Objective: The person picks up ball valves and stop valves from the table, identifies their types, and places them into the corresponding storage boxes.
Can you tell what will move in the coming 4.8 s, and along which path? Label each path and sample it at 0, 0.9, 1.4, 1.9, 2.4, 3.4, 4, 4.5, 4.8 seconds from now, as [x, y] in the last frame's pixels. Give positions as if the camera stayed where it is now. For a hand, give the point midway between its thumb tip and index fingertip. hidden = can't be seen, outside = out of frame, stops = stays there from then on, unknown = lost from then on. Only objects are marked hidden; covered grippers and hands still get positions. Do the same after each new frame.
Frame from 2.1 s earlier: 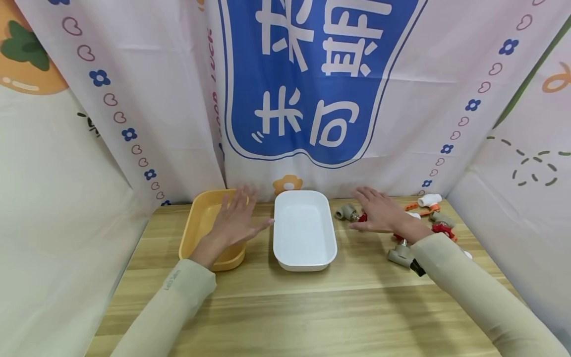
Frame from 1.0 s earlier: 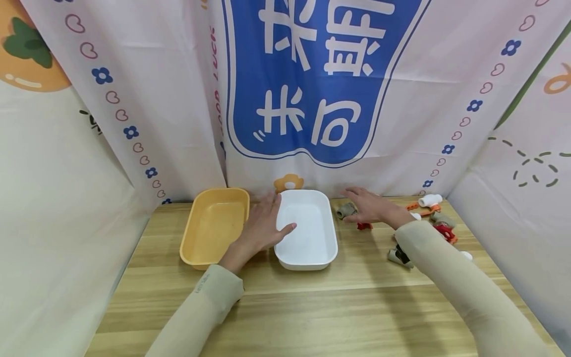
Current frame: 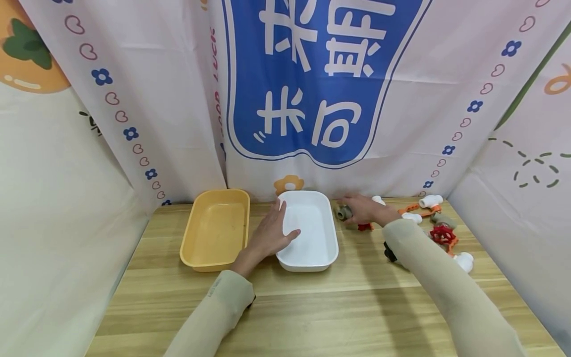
gray stop valve with red handwheel: [349, 214] [348, 215] [348, 216] [351, 212] [352, 211] [348, 202] [334, 198] [320, 199] [315, 200]
right hand: [332, 212] [333, 216] [333, 215] [335, 210] [337, 211] [331, 200] [316, 197] [305, 197] [299, 199]

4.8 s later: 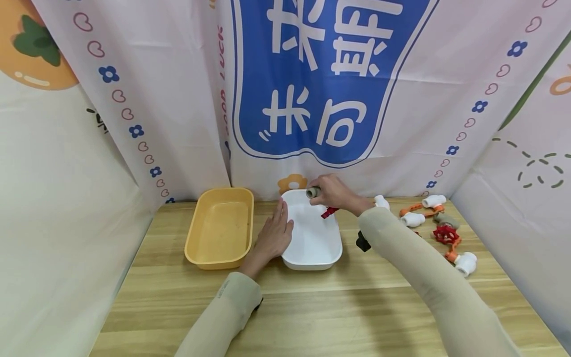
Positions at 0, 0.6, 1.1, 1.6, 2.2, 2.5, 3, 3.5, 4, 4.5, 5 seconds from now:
gray stop valve with red handwheel: [319, 199] [313, 202] [313, 208] [312, 210] [311, 210] [311, 214] stops
right hand: [303, 197] [295, 201] [294, 207] [295, 209] [295, 208] [295, 207] [295, 203] [305, 200] [317, 203] [331, 206] [346, 213]

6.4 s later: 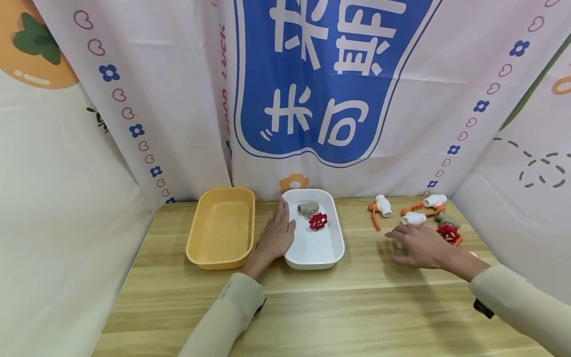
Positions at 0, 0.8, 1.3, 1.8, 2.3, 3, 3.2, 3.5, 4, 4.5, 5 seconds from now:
gray stop valve with red handwheel: hidden [407, 250] [407, 250] [406, 249] [402, 245] [404, 242] [402, 239] [396, 230] [385, 221] [370, 221] [355, 220]
right hand: [380, 247] [385, 258] [386, 256] [385, 253] [383, 250] [386, 244] [384, 241] [379, 233] [370, 225] [353, 224] [336, 223]

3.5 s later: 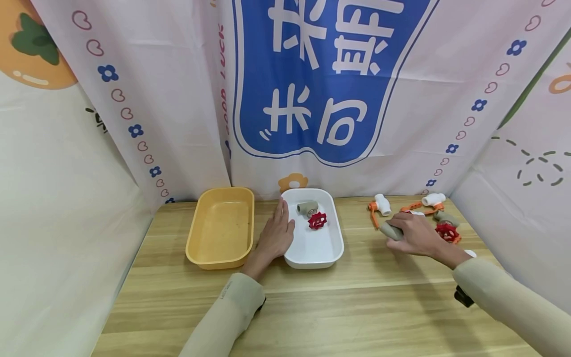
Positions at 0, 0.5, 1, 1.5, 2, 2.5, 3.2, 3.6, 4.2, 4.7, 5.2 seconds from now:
gray stop valve with red handwheel: [395, 229] [383, 220] [368, 220] [353, 219] [338, 220] [324, 227] [316, 235] [316, 237] [321, 245] stops
right hand: [379, 232] [369, 224] [352, 223] [336, 222] [321, 225] [308, 233] [302, 241] [301, 242] [300, 234] [307, 225] [321, 217]

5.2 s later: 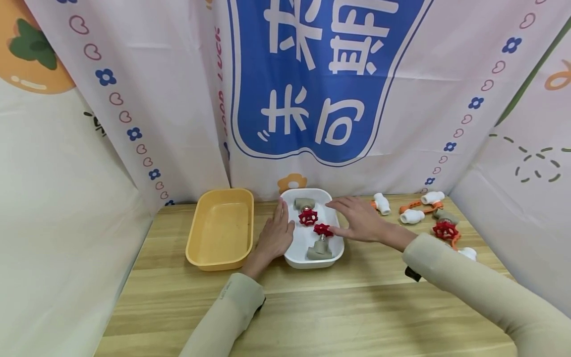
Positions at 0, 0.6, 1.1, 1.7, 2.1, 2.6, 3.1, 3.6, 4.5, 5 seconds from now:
right hand: [320, 217] [340, 208] [360, 203] [384, 196] [398, 196] [414, 197] [426, 208] [427, 211] [428, 221] [428, 222]

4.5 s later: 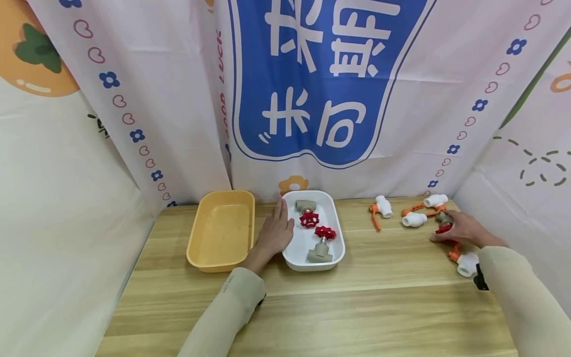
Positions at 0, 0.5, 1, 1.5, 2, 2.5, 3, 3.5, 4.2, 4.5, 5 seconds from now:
gray stop valve with red handwheel: [444, 223] [444, 224] [443, 223] [442, 224] [439, 220] [430, 216] [419, 213] [408, 210] [386, 210] [374, 212] [361, 215]
right hand: [431, 224] [431, 225] [429, 225] [425, 226] [421, 222] [413, 218] [405, 215] [393, 211] [372, 210] [360, 213] [348, 216]

